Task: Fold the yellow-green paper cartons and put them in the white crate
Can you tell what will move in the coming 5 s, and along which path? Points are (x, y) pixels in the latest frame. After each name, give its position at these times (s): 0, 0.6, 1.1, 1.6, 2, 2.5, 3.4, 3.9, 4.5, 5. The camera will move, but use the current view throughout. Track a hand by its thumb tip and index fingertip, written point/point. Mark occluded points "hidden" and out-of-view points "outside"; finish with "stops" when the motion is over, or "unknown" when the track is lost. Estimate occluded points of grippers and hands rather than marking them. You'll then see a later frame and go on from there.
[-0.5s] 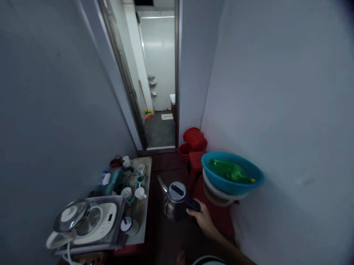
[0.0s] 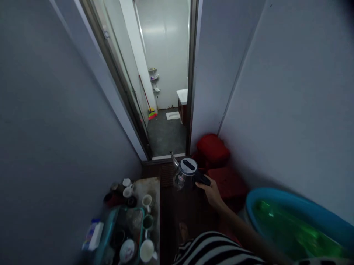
steel gooseneck kettle with black handle: (186, 174) (168, 113) (175, 87) (185, 84) (191, 87) stops
black faucet lever: hidden hidden (202, 86) (202, 86) (202, 86) (202, 85) (199, 78) stops
right hand: (196, 182)/(197, 180) (172, 116)/(174, 118) (174, 90)/(175, 92) (184, 89)/(185, 90) (190, 91)/(190, 92) (191, 92)/(192, 93) unknown

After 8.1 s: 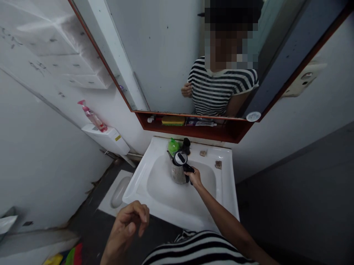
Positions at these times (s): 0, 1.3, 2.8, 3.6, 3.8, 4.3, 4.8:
left hand: (132, 227)/(142, 224) (136, 221)/(146, 221) (136, 229)/(146, 225) (139, 224)/(149, 223) (139, 224)/(149, 222) stops

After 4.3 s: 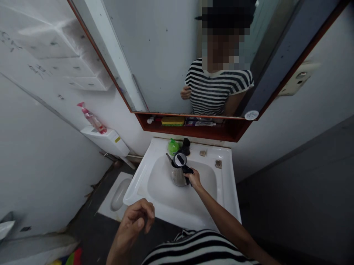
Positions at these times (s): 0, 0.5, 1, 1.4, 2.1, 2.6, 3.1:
left hand: (141, 221)/(151, 220) (140, 220)/(149, 219) (141, 219)/(151, 218) (146, 216)/(155, 215) (165, 190)/(167, 191) (182, 152)/(185, 147) (189, 153)/(191, 143)

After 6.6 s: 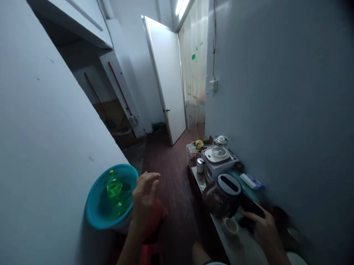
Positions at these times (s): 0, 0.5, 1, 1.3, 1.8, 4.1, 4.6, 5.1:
steel gooseneck kettle with black handle: hidden (179, 133) (181, 115) (184, 107) (193, 99) (190, 98) (191, 98) hidden
clear plastic strip curtain: (195, 74) (195, 74) (195, 74) (195, 74) (195, 74) hidden hidden (182, 81)

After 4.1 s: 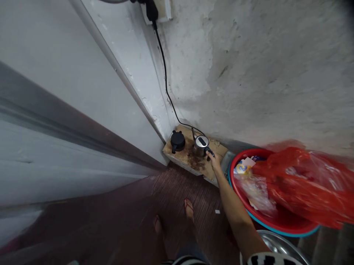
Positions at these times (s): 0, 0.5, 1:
right hand: (207, 152)/(207, 153) (209, 152)/(213, 150) (115, 234)/(118, 229)

